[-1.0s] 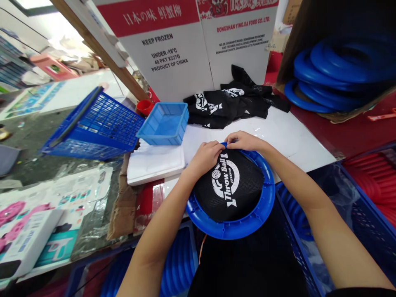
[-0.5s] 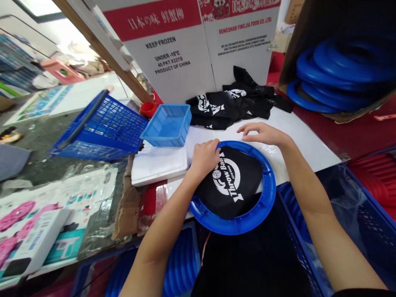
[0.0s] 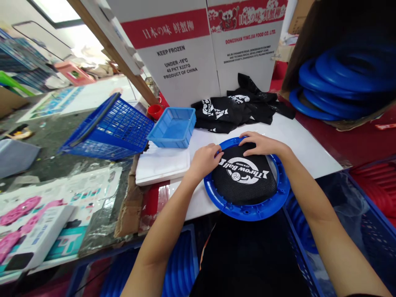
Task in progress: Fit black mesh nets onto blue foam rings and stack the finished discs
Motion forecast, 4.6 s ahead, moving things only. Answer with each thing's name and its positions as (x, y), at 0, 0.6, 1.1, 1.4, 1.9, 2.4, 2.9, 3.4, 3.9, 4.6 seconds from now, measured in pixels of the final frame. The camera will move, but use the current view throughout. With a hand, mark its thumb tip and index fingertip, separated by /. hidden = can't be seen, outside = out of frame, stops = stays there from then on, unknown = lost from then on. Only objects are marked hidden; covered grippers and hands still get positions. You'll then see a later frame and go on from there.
blue ring with black mesh net: (246, 177) (244, 182) (243, 183) (243, 182) (244, 185) (244, 185) (244, 185) (245, 185) (245, 188) (245, 191)
left hand: (221, 153)/(220, 154) (217, 152)/(221, 151) (223, 157)/(226, 155) (224, 156)/(223, 156) (225, 161)/(224, 159) (220, 153)/(221, 154) (221, 152)/(222, 150) (222, 152)/(223, 152) (222, 153)/(227, 153) (232, 163)/(232, 163)
right hand: (243, 155)/(238, 148) (243, 155)/(241, 153) (242, 158)/(241, 155) (242, 157)/(244, 153) (246, 155)/(247, 151) (246, 148)/(247, 149) (246, 147)/(246, 149) (248, 149)/(249, 149) (253, 149)/(253, 149) (249, 166)/(243, 160)

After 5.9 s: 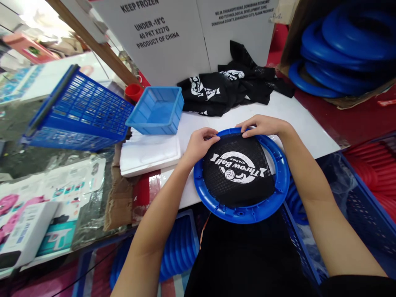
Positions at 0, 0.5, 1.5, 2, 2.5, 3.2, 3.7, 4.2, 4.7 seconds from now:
left hand: (218, 138)/(218, 136) (217, 136)/(216, 133) (219, 136)/(215, 136) (219, 137)/(214, 137) (217, 138)/(216, 137) (214, 136)/(219, 140) (218, 140)/(219, 142) (218, 143)/(219, 146) (227, 138)/(230, 136)

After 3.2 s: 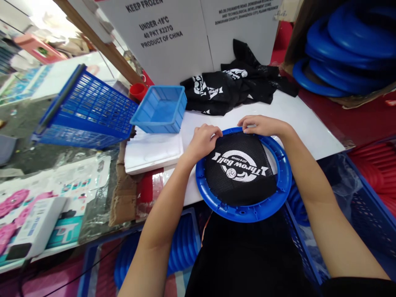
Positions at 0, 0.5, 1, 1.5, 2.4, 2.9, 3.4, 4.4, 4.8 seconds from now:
blue ring with black mesh net: (243, 173) (243, 174) (243, 174) (243, 176) (241, 181) stops
left hand: (216, 135)/(222, 139) (221, 139)/(222, 141) (221, 142)/(222, 145) (229, 137)/(233, 136) (224, 138)/(227, 136) (224, 138)/(229, 137) (220, 138)/(229, 140) (223, 144)/(226, 142) (221, 144)/(227, 141)
right hand: (244, 132)/(245, 134) (243, 133)/(246, 134) (244, 133)/(246, 134) (241, 132)/(240, 134) (231, 136)/(229, 138) (230, 136)/(230, 138) (229, 136)/(229, 138) (237, 141)/(231, 139) (238, 142)/(234, 142)

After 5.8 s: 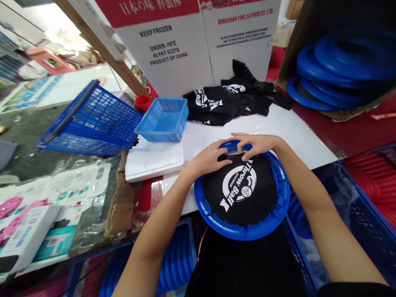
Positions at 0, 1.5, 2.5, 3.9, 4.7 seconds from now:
blue ring with black mesh net: (242, 188) (237, 173) (236, 172) (238, 179) (237, 179)
left hand: (230, 161)/(229, 159) (211, 144)/(213, 145) (211, 142)/(214, 144) (213, 145)/(215, 147) (215, 145)/(216, 146)
right hand: (242, 162)/(244, 157) (243, 135)/(246, 138) (244, 135)/(243, 137) (235, 138)/(235, 140) (235, 138)/(233, 140)

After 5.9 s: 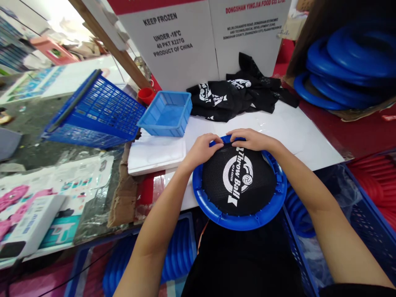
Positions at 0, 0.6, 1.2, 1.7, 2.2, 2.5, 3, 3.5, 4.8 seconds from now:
blue ring with black mesh net: (239, 181) (239, 180) (239, 180) (239, 181) (235, 174) (235, 172) (245, 160) (239, 178) (239, 179)
left hand: (222, 144)/(223, 146) (223, 139)/(224, 142) (222, 139)/(224, 139) (222, 141)/(225, 140) (214, 138)/(218, 138) (217, 138)/(220, 135) (220, 146)/(218, 144) (229, 152)/(229, 145) (220, 140)/(222, 139)
right hand: (232, 145)/(230, 145) (230, 137)/(230, 141) (231, 139)/(233, 141) (233, 139)/(230, 140) (242, 139)/(242, 138) (249, 145)/(250, 144) (247, 138)/(246, 135) (236, 149)/(237, 146) (234, 139)/(232, 140)

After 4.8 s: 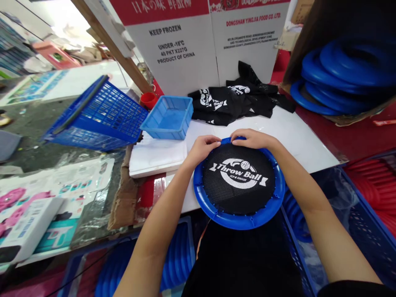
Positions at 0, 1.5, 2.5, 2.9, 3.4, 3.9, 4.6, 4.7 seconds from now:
blue ring with black mesh net: (239, 181) (236, 183) (232, 186) (230, 182) (234, 189) (234, 185) (233, 180) (228, 181)
plain blue ring: hidden hidden (364, 59) (355, 65) (339, 84) (323, 97) (236, 165) (234, 162)
left hand: (220, 144)/(222, 143) (223, 143)/(225, 141) (223, 145)/(226, 146) (224, 145)/(226, 146) (230, 167)/(235, 154) (244, 235)/(246, 218) (245, 215)/(235, 174) (246, 219)/(225, 174)
right hand: (234, 142)/(232, 143) (231, 140)/(232, 142) (318, 90)/(326, 76) (345, 77)/(354, 69) (316, 115)/(325, 106) (302, 128)/(304, 117) (295, 193)/(264, 166) (299, 187)/(268, 160)

